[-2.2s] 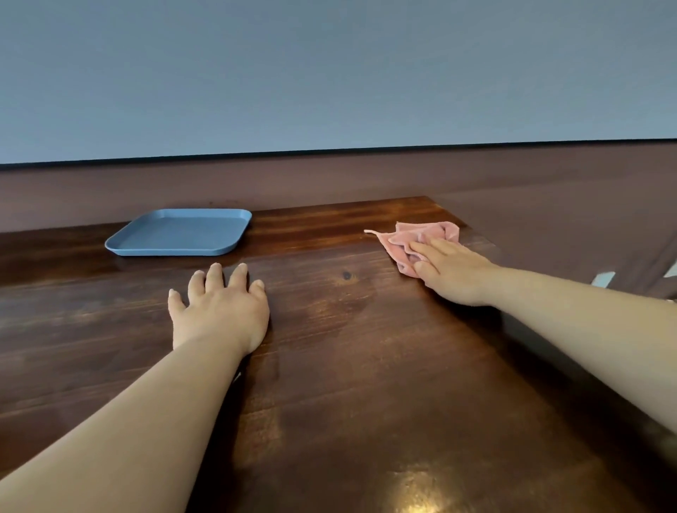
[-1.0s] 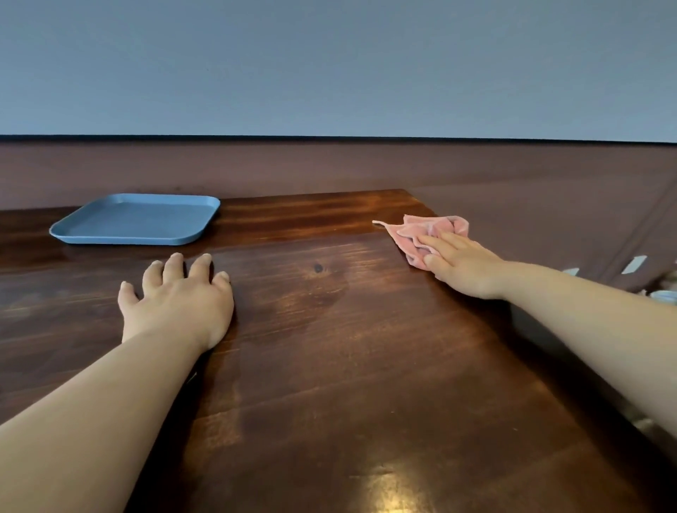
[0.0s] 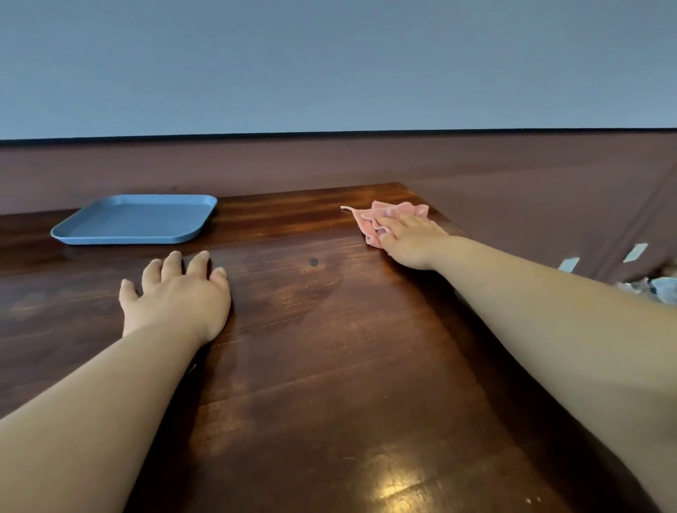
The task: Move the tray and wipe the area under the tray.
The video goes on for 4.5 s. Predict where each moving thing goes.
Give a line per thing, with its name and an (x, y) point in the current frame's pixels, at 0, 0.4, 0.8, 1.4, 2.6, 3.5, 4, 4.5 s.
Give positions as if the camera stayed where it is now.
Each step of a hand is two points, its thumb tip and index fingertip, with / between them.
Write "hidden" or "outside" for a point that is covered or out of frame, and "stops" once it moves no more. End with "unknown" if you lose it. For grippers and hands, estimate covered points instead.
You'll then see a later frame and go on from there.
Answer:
pink cleaning cloth: (387, 220) (371, 219) (346, 220) (317, 242) (277, 257) (259, 286) (243, 306) (270, 294)
left hand: (215, 264)/(201, 247) (214, 264)/(200, 246) (215, 263)/(201, 246) (214, 264)/(200, 247) (212, 264)/(200, 246) (168, 243)/(151, 231) (162, 331)/(138, 300) (165, 333)/(155, 302)
right hand: (384, 227)/(377, 215) (364, 227)/(361, 215) (338, 228)/(335, 217) (318, 252)/(311, 235) (270, 282)/(261, 263) (234, 301)/(218, 276) (213, 312)/(198, 292) (241, 294)/(236, 286)

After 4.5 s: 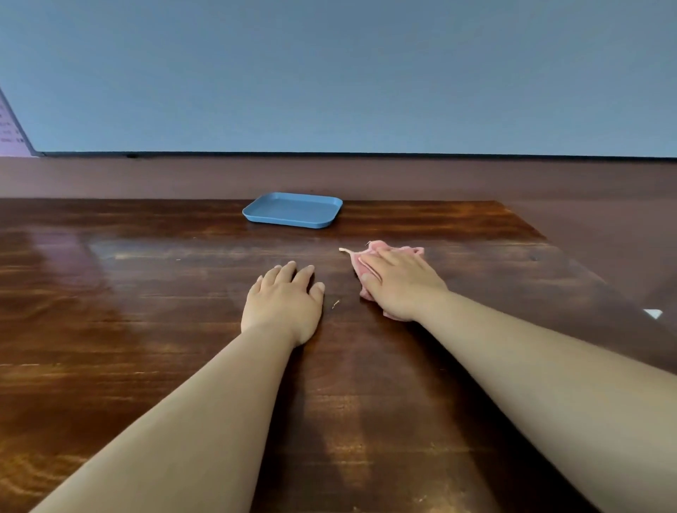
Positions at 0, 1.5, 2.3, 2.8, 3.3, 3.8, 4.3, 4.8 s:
pink cleaning cloth: (385, 269) (459, 273) (486, 283) (513, 272) (536, 274) (555, 283) (554, 276) (549, 267)
left hand: (319, 279)/(309, 261) (389, 275)/(377, 258) (395, 276)/(376, 257) stops
right hand: (367, 263)/(360, 260) (448, 278)/(434, 259) (480, 283)/(458, 270) (500, 272)/(488, 257) (517, 263)/(507, 270) (539, 277)/(520, 277) (541, 268)/(520, 268) (534, 263)/(528, 250)

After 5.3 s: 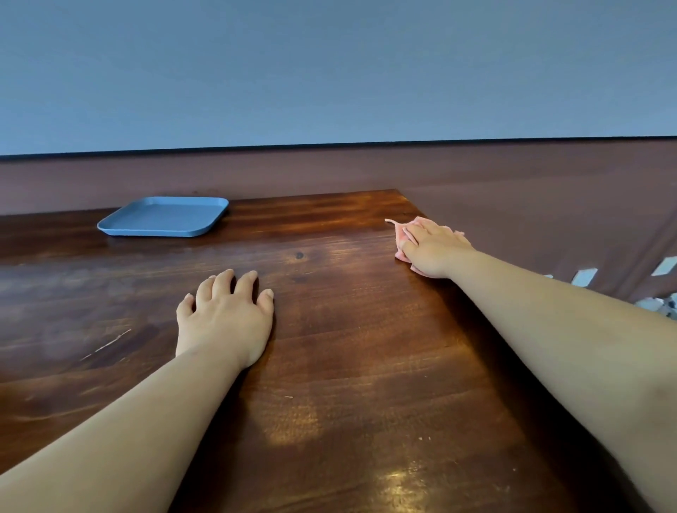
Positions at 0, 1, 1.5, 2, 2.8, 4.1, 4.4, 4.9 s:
pink cleaning cloth: (422, 239) (445, 271) (466, 300) (474, 318) (498, 357) (449, 380) (427, 368) (406, 377)
left hand: (265, 285)/(251, 265) (267, 285)/(253, 267) (267, 286)/(251, 268) (269, 292)/(247, 269) (337, 355)/(311, 317) stops
right hand: (406, 235)/(407, 236) (430, 280)/(419, 259) (454, 307)/(439, 281) (465, 333)/(450, 295) (490, 372)/(465, 330) (433, 400)/(411, 349) (407, 385)/(390, 342) (388, 400)/(372, 348)

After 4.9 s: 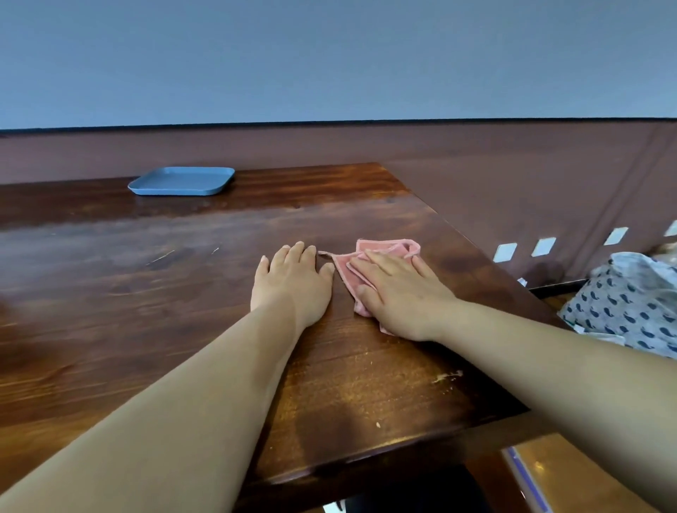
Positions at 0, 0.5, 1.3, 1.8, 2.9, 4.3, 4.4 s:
pink cleaning cloth: (376, 271) (352, 257) (312, 267) (298, 258) (250, 265) (184, 265) (178, 290)
left hand: (326, 260)/(309, 240) (237, 253)/(221, 229) (230, 265)/(209, 247) (231, 264)/(214, 248) (182, 265)/(160, 250) (114, 265)/(106, 257) (114, 265)/(109, 258)
right hand: (362, 281)/(352, 257) (337, 264)/(330, 245) (290, 273)/(285, 256) (269, 263)/(269, 247) (223, 278)/(220, 255) (149, 281)/(153, 262) (144, 312)/(146, 282)

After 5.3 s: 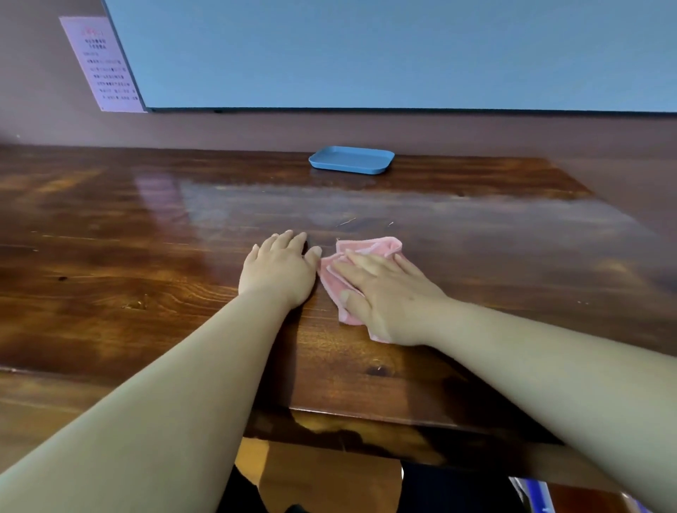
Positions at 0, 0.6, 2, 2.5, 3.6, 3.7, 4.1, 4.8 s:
pink cleaning cloth: (362, 277) (387, 289) (496, 283) (549, 302) (618, 297) (623, 309) (630, 302) (657, 290)
left hand: (313, 244)/(302, 228) (317, 245)/(304, 235) (409, 256)/(387, 252) (472, 264)/(454, 249) stops
right hand: (347, 290)/(336, 256) (371, 307)/(362, 270) (487, 288)/(464, 263) (540, 320)/(521, 282) (618, 300)/(594, 273) (616, 320)/(592, 285) (617, 310)/(599, 277) (647, 299)/(625, 278)

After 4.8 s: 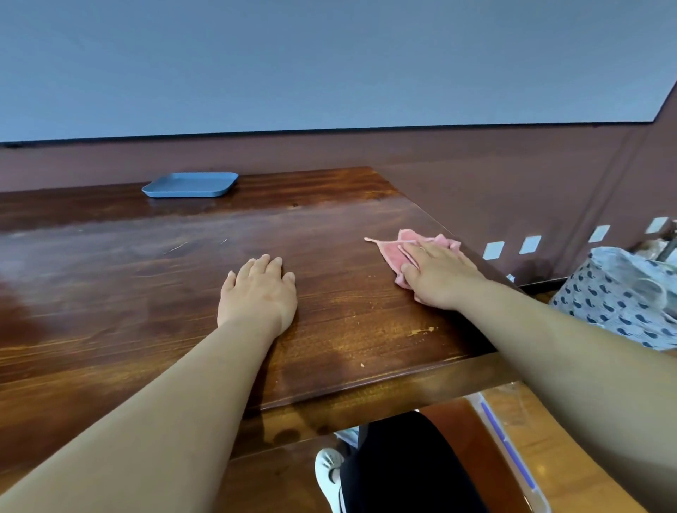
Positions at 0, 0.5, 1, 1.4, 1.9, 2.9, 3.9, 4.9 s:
pink cleaning cloth: (418, 256) (433, 261) (467, 276) (480, 281) (487, 290) (438, 279) (390, 306) (350, 294)
right hand: (410, 264)/(403, 251) (423, 270)/(420, 254) (454, 285)/(450, 270) (471, 290)/(465, 270) (499, 299)/(472, 274) (419, 285)/(407, 270) (362, 321)/(345, 290) (324, 312)/(310, 283)

